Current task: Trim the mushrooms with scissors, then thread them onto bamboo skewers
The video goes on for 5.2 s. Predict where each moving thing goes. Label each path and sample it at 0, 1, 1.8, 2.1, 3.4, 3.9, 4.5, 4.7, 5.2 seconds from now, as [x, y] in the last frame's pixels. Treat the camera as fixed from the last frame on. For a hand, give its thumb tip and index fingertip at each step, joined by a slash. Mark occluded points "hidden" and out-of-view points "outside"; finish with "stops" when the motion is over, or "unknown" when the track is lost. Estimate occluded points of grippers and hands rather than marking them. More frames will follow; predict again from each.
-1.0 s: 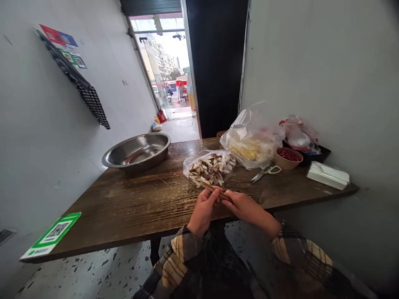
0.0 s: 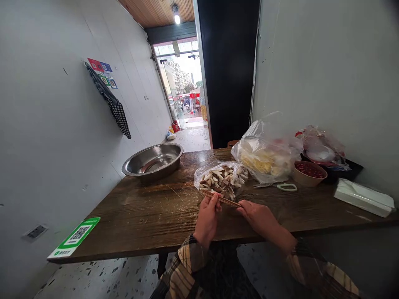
bundle of bamboo skewers: [223, 200] [239, 188] [258, 184] [247, 185] [219, 162] [233, 177] [240, 184] [239, 183] [233, 182]
left hand: [220, 194]/[221, 196] [217, 187]/[217, 188] [238, 183]/[238, 184] [244, 188]/[245, 190] [198, 175]/[193, 168] [201, 174]/[199, 168] [209, 184]/[211, 180] [210, 185]/[212, 182] [207, 180]/[206, 180]
right hand: [238, 208]/[237, 207] [260, 204]/[260, 205] [318, 185]/[312, 181] [261, 208]/[255, 193] [233, 169]/[234, 172] [255, 186]/[255, 186] [252, 186]/[253, 185] [255, 184]/[255, 184] [254, 184]/[253, 181]

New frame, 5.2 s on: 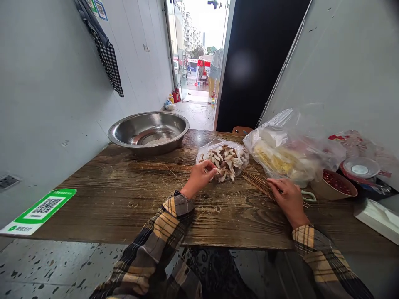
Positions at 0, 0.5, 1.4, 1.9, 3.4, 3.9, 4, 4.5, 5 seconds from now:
bundle of bamboo skewers: [266, 187] [280, 195] stops
single bamboo skewer: hidden [272, 177] [234, 176] [235, 177] [235, 177] [236, 172] [236, 172] [235, 173] [233, 177]
oyster mushroom piece: [216, 170] [215, 166] [213, 167] [214, 164] [223, 169] [227, 171] [227, 170] [227, 171] [224, 175]
oyster mushroom piece: hidden hidden hidden hidden hidden hidden [214, 171] [216, 169] [216, 162]
left hand: [217, 170]/[216, 170] [216, 166]/[215, 165] [212, 163]/[210, 161] [216, 166]/[216, 157] [223, 171]/[213, 157] [215, 169]/[216, 167] [215, 173]/[218, 170] [212, 168]/[213, 169] [217, 165]/[217, 160]
right hand: [270, 184]/[268, 180] [270, 177]/[267, 175] [232, 182]/[224, 174] [233, 181]/[224, 173] [231, 180]/[223, 174] [237, 176]/[230, 171] [237, 176]/[230, 172] [236, 176]/[229, 173] [233, 180]/[226, 176]

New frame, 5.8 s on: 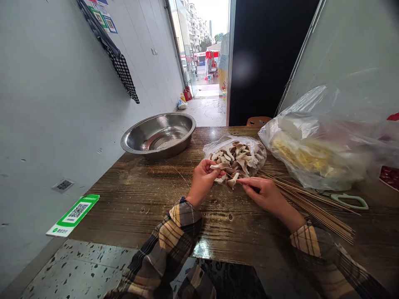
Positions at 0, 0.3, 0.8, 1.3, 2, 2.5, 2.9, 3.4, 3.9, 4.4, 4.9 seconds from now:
single bamboo skewer: [244, 182] [245, 181] [244, 181] [245, 180] [246, 173] [251, 169] [252, 169] [245, 179] stops
oyster mushroom piece: [233, 181] [234, 179] [233, 181] [234, 179] [240, 172] [246, 170] [245, 172] [238, 178] stops
oyster mushroom piece: [221, 166] [223, 167] [220, 165] [225, 167] [242, 164] [250, 160] [248, 161] [238, 170] stops
oyster mushroom piece: hidden hidden hidden hidden hidden [232, 172] [231, 172] [216, 162] [223, 164] [224, 165] [226, 167]
left hand: [223, 168]/[217, 167] [224, 169]/[220, 167] [221, 167]/[215, 167] [227, 172]/[222, 170] [225, 168]/[228, 167] [233, 177]/[234, 173] [230, 170]/[230, 170] [216, 162]/[216, 160] [226, 169]/[223, 160] [225, 168]/[222, 164] [227, 171]/[225, 168]
right hand: [245, 186]/[236, 182] [245, 185]/[237, 181] [245, 186]/[236, 182] [245, 185]/[236, 181] [250, 178]/[244, 173] [255, 174]/[248, 168] [254, 175]/[247, 170] [248, 184]/[239, 180] stops

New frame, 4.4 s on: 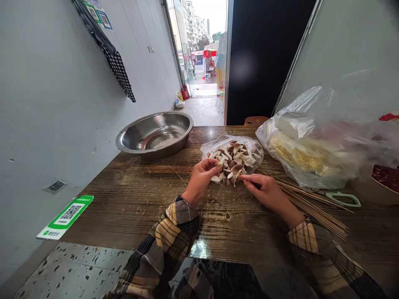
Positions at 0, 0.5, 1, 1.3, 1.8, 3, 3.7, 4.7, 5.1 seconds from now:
single bamboo skewer: [243, 177] [242, 177] [243, 177] [247, 170] [247, 171] [243, 175] [241, 178] stops
oyster mushroom piece: [235, 177] [235, 177] [236, 176] [243, 170] [242, 172] [238, 175] [235, 178] stops
oyster mushroom piece: hidden hidden hidden hidden [215, 176] [210, 162] [216, 160] [223, 164] [223, 165]
left hand: [222, 167]/[219, 164] [225, 170]/[222, 167] [221, 165]/[224, 166] [219, 168]/[221, 168] [213, 179]/[218, 176] [212, 159]/[216, 155] [217, 162]/[212, 162] [224, 168]/[221, 166] [224, 168]/[222, 165]
right hand: [245, 182]/[237, 179] [246, 182]/[237, 179] [247, 180]/[239, 178] [254, 174]/[247, 171] [251, 176]/[245, 173] [248, 180]/[240, 176] [245, 183]/[237, 180] stops

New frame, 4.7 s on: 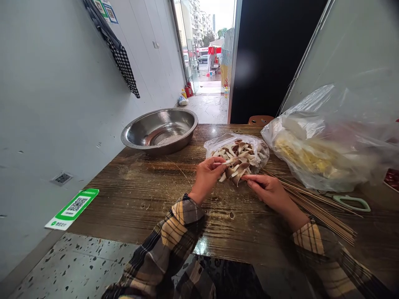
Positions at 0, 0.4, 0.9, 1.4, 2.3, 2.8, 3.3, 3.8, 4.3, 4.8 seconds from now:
single bamboo skewer: [245, 177] [245, 178] [245, 176] [242, 179] [260, 168] [261, 166] [255, 174] [251, 177] [251, 176] [250, 180]
oyster mushroom piece: [239, 177] [239, 177] [239, 175] hidden hidden hidden [248, 174] [245, 178] [245, 178] [244, 181]
oyster mushroom piece: hidden hidden hidden hidden hidden [234, 170] [223, 159] [225, 158] [223, 158] [219, 159]
left hand: [229, 166]/[226, 165] [229, 166]/[228, 163] [227, 162]/[229, 163] [228, 163]/[228, 166] [226, 158]/[230, 157] [235, 173]/[236, 170] [226, 163]/[221, 158] [222, 160]/[221, 157] [224, 162]/[219, 158] [224, 163]/[219, 152]
right hand: [249, 182]/[241, 179] [248, 183]/[240, 179] [249, 181]/[241, 176] [245, 183]/[239, 180] [260, 171]/[256, 169] [262, 168]/[256, 167] [255, 178]/[249, 176] [252, 182]/[246, 180] [253, 180]/[247, 179] [251, 184]/[245, 184]

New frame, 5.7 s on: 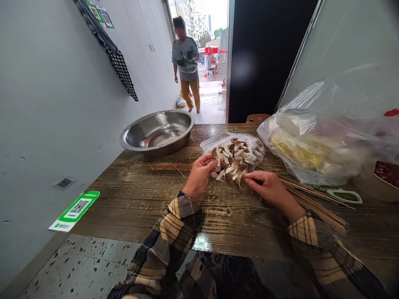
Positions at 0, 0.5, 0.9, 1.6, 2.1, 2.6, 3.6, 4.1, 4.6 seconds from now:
single bamboo skewer: [244, 176] [244, 176] [244, 176] [244, 176] [243, 177] [251, 167] [250, 169] [246, 175] [244, 176]
oyster mushroom piece: [239, 178] [238, 177] [238, 178] [238, 177] [238, 178] [246, 169] [245, 171] [240, 176] [239, 178]
oyster mushroom piece: [216, 156] [219, 155] [218, 157] [226, 160] [229, 166] hidden hidden hidden hidden
oyster mushroom piece: hidden hidden hidden hidden hidden hidden [221, 165] [215, 159] [214, 159]
left hand: [220, 161]/[217, 159] [222, 163]/[218, 156] [223, 164]/[215, 153] [225, 164]/[225, 166] [230, 167]/[228, 170] [222, 168]/[223, 170] [222, 164]/[218, 162] [221, 162]/[213, 155] [221, 163]/[215, 152]
right hand: [246, 180]/[240, 179] [246, 180]/[240, 179] [244, 180]/[239, 180] [244, 180]/[239, 179] [244, 181]/[239, 181] [253, 170]/[250, 169] [251, 173]/[247, 172] [247, 179]/[241, 177] [246, 180]/[240, 179]

